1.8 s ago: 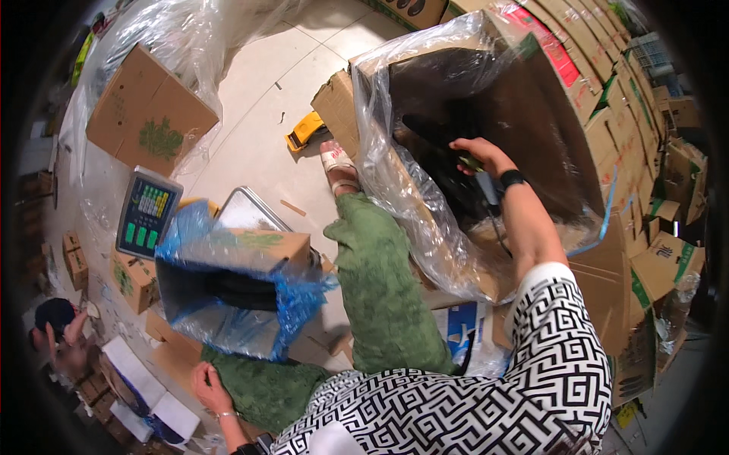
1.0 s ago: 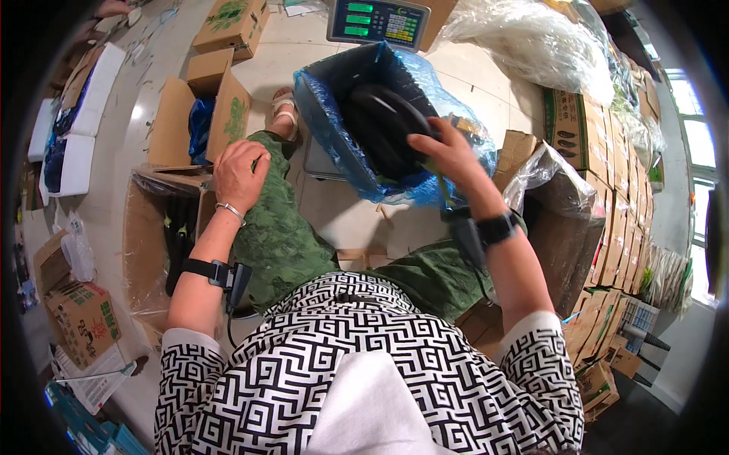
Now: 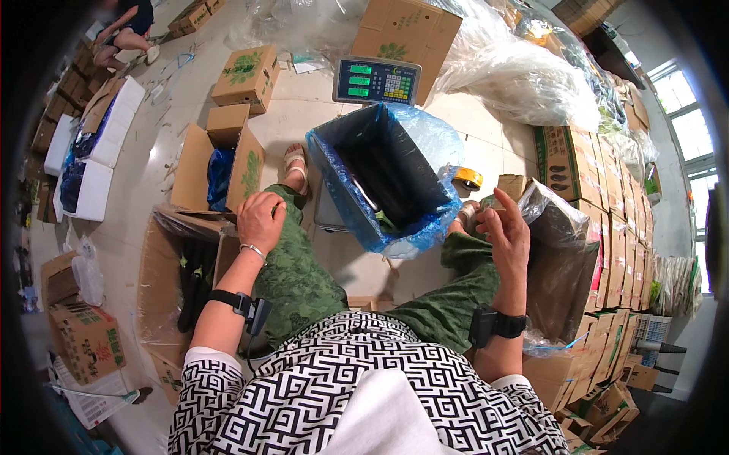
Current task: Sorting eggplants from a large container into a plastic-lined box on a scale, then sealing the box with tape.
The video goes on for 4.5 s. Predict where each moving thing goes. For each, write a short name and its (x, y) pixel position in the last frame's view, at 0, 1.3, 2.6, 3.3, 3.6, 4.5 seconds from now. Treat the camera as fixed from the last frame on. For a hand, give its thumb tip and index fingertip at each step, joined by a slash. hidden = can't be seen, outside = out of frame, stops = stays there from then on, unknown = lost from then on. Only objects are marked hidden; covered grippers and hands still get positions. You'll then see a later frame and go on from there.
dark purple eggplant: (364, 188) (364, 188) (364, 188) (359, 191) (366, 203) (456, 196)
short curved purple eggplant: hidden (380, 172) (260, 197) (255, 196) (253, 195) (312, 196)
left hand: (282, 205)/(279, 202) (283, 200)/(279, 194) (230, 194)/(268, 167) (226, 203)/(263, 169) (222, 204)/(261, 167) (262, 176)/(335, 156)
right hand: (488, 211)/(492, 193) (382, 173)/(382, 184) (405, 168)/(407, 163) (384, 230)/(383, 229) (389, 243)/(388, 243) (492, 244)/(477, 241)

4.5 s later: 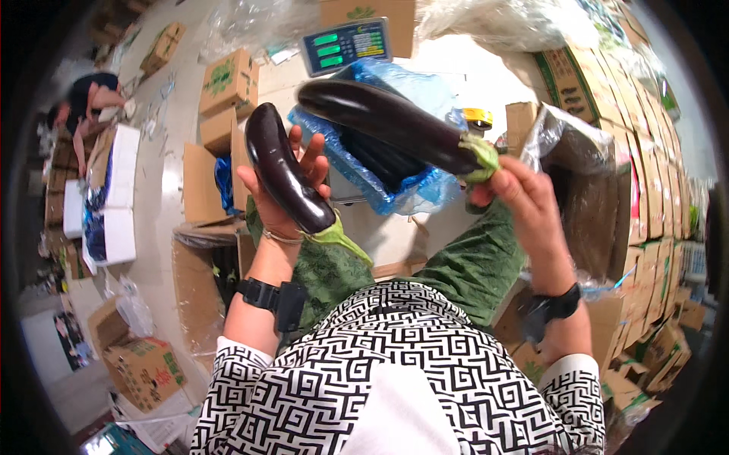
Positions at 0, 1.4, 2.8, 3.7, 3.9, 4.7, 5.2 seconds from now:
dark purple eggplant: hidden hidden (580, 202) (345, 116) (332, 87) (355, 150) (365, 153)
left hand: (233, 173)/(298, 130) (523, 232)/(538, 226) (539, 229)/(547, 226) (372, 122)/(343, 104) (330, 105)/(329, 94) (270, 212)/(268, 204) (272, 209)/(270, 204)
right hand: (489, 174)/(474, 175) (549, 211)/(556, 188) (581, 205)/(585, 191) (522, 119)/(519, 92) (377, 145)/(385, 100) (374, 173)/(376, 167) (383, 180)/(378, 168)

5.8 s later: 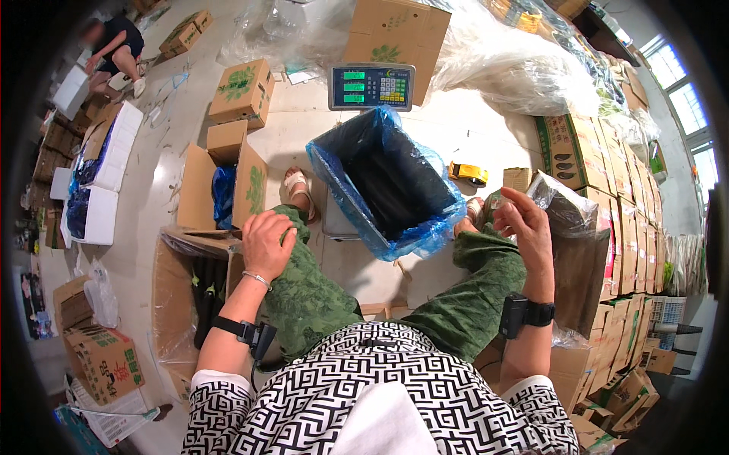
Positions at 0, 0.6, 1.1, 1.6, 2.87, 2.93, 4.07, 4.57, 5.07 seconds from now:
small purple eggplant: hidden hidden hidden (521, 277) (594, 234) (604, 218) (365, 194) stops
left hand: (292, 231)/(289, 226) (298, 230)/(294, 223) (284, 219)/(280, 214) (267, 221)/(261, 218) (271, 228)/(267, 222) (270, 229)/(266, 224) (269, 238)/(266, 234) (280, 236)/(277, 232) (274, 235)/(272, 232)
right hand: (505, 206)/(501, 192) (538, 243)/(534, 231) (572, 281)/(572, 282) (525, 291)/(531, 294) (594, 264)/(586, 245) (590, 244)/(586, 224) (427, 158)/(419, 150) (415, 200)/(410, 190) (408, 206)/(405, 200)

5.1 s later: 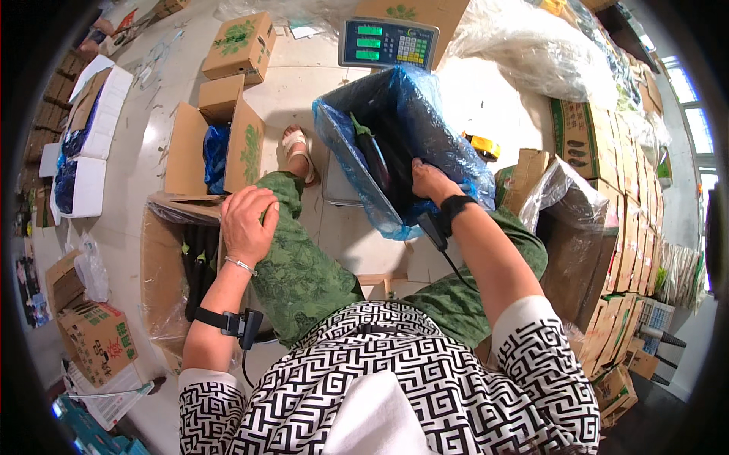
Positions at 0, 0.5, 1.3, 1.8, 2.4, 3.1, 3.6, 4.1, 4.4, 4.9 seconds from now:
small purple eggplant: (372, 157) (372, 157) (373, 173) (391, 163) (384, 164) (375, 164) stops
long curved purple eggplant: hidden (410, 154) (433, 141) (631, 238) (543, 165) (249, 185) (251, 174) (254, 167) (259, 150) (262, 150)
glossy purple eggplant: hidden hidden hidden hidden (587, 258) (532, 238) (594, 250) (520, 247) (498, 245) (498, 245)
left hand: (274, 204)/(271, 200) (332, 174)/(330, 166) (354, 163)/(373, 151) (385, 155)/(400, 156) (558, 188)/(533, 131) (235, 169)/(272, 160) (228, 168)/(278, 140) (242, 160)/(279, 140) (266, 117)/(291, 113) (274, 110)/(299, 107)
right hand: (419, 176)/(416, 170) (410, 193)/(422, 158) (457, 139)/(448, 153) (624, 309)/(610, 280) (558, 257)/(548, 220) (527, 247)/(524, 256) (587, 262)/(585, 260) (510, 261)/(516, 262) (526, 244)/(532, 246) (538, 238)/(536, 244)

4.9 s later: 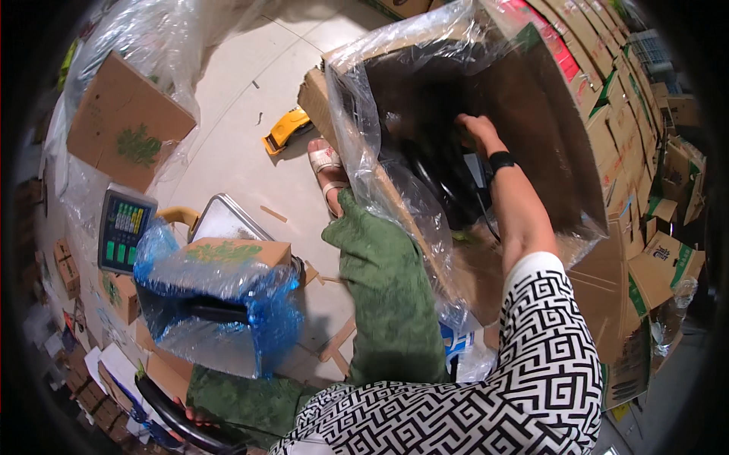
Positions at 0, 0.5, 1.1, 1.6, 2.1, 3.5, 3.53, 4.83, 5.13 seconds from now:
long curved purple eggplant: (177, 419) (199, 432) (205, 448) (196, 438) (200, 442) (199, 445) (202, 449) (208, 437) (209, 401)
dark purple eggplant: (458, 108) (473, 193) (209, 352) (220, 331) (210, 339) stops
left hand: (155, 403)/(157, 366) (192, 435)/(186, 400) (203, 446)/(196, 414) (201, 448)/(194, 416) (202, 443)/(199, 413) (200, 446)/(196, 417) (199, 443)/(197, 414) (204, 435)/(199, 416) (206, 387)/(200, 385)
right hand: (455, 119)/(463, 122) (531, 276)/(493, 239) (172, 318)/(169, 336) (214, 301)/(215, 317) (212, 303)/(200, 297) (258, 279)/(255, 252) (251, 280)/(246, 253) (215, 312)/(216, 287) (259, 339)/(256, 309)

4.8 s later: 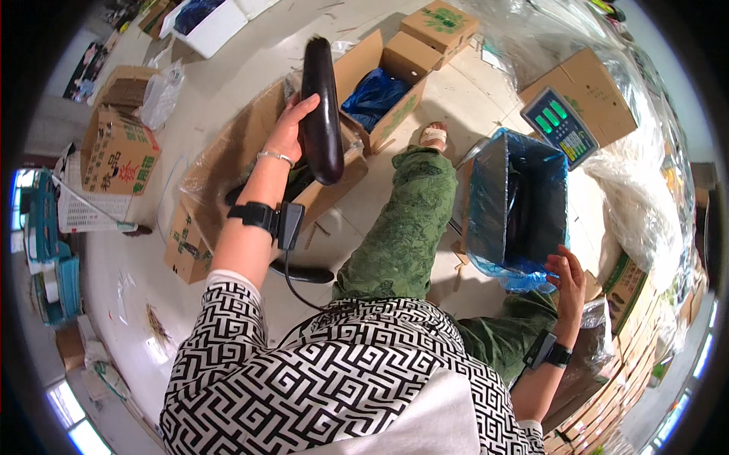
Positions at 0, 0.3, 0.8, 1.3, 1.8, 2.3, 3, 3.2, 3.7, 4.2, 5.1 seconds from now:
long curved purple eggplant: (320, 110) (337, 116) (347, 112) (355, 108) (361, 109) (368, 110) stops
cardboard box with blue plastic liner: (518, 207) (518, 207) (518, 207) (518, 207) (518, 207) (522, 213) (505, 204) (511, 206) (512, 207) (515, 213) (496, 202)
left hand: (309, 97)/(324, 94) (352, 115)/(335, 97) (354, 108)/(352, 99) (352, 113)/(353, 100) (502, 142)/(499, 129) (502, 199)/(476, 170) (474, 238)/(463, 233) (476, 228)/(461, 195) (457, 213)/(426, 205) (471, 238)/(464, 242) (520, 175)/(521, 171)
right hand: (564, 257)/(560, 248) (559, 298)/(556, 286) (559, 314)/(558, 302) (576, 252)/(574, 245) (485, 203)/(509, 197) (492, 208)/(511, 198) (523, 270)/(522, 269) (525, 277)/(530, 275) (545, 296)/(554, 296) (519, 282)/(531, 273) (569, 241)/(571, 226)

